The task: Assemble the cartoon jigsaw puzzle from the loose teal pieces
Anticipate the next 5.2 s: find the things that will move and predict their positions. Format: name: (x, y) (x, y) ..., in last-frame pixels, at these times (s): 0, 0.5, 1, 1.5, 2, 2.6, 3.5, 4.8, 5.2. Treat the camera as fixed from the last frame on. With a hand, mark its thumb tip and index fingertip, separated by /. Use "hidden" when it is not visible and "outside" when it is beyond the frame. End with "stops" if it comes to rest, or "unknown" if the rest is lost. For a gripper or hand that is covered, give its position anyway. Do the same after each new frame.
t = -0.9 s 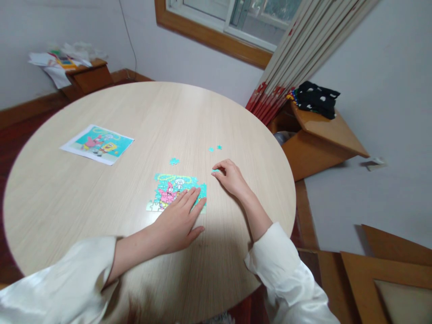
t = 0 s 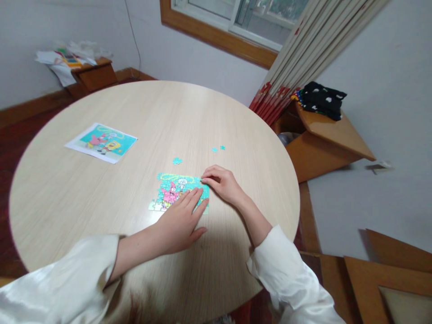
left hand: (204, 226)/(206, 201) (203, 227)/(206, 201) (204, 226)/(207, 201) (204, 226)/(206, 201) (203, 226)/(206, 201) (205, 226)/(204, 194) (203, 224)/(203, 194) (205, 212)/(205, 187) (204, 211)/(202, 186)
right hand: (202, 179)/(201, 183) (202, 183)/(202, 187) (202, 181)/(204, 178) (205, 175)/(204, 175) (204, 180)/(205, 177) (202, 183)/(203, 180) (202, 181)/(202, 180) (218, 152)/(215, 146) (211, 156)/(210, 154)

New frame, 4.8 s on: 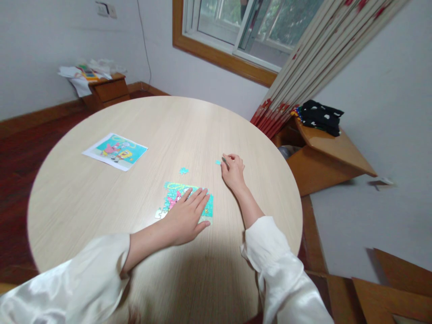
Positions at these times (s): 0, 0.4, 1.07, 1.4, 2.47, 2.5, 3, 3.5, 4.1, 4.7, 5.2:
small teal puzzle piece: (218, 162) (216, 166) (215, 184) (215, 187) (212, 191) (213, 191) hidden hidden hidden hidden hidden
small teal puzzle piece: (228, 159) (228, 159) (228, 159) (228, 159) (228, 159) (228, 159) (228, 161) (228, 163) (228, 167) (188, 185) (170, 186)
left hand: (209, 221)/(209, 197) (208, 221)/(206, 196) (209, 221)/(207, 195) (209, 221)/(207, 196) (210, 218)/(208, 194) (210, 218)/(208, 194) (210, 217)/(208, 191) (213, 212)/(211, 194) (162, 159)/(162, 162) (188, 185)/(187, 185) (170, 184)/(172, 187)
right hand: (222, 164)/(219, 157) (216, 166)/(215, 165) (214, 185)/(210, 178) (213, 187)/(209, 177) (210, 193)/(208, 182) (210, 193)/(208, 182) (222, 166)/(218, 161) (228, 167)/(224, 156) (229, 167)/(228, 166) (187, 185)/(192, 183) (186, 205)/(183, 191)

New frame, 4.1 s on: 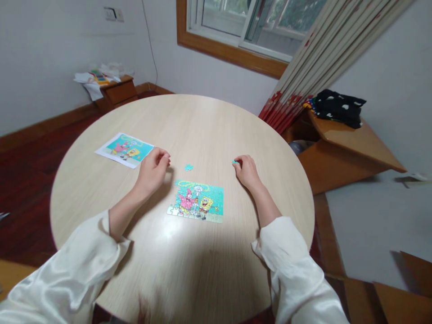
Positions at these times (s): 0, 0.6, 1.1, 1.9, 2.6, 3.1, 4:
small teal puzzle piece: (234, 163) (192, 180) (175, 182) (173, 193) (173, 194) (173, 188) (176, 189)
left hand: (167, 156)/(167, 159) (192, 181)/(192, 182) (175, 180)/(177, 183) (176, 191)/(173, 196) (176, 192)/(175, 197) (174, 184)/(176, 189) (178, 186)/(178, 190)
right hand: (235, 163)/(234, 162) (191, 181)/(197, 179) (191, 201)/(188, 187) (191, 203)/(187, 189) stops

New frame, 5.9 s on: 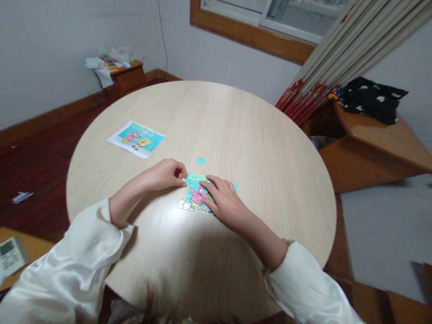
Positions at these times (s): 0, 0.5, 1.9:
partly assembled cartoon jigsaw puzzle: (207, 195) (207, 195) (217, 190)
left hand: (186, 185)/(182, 182) (185, 183)/(184, 184) (193, 183)/(191, 184)

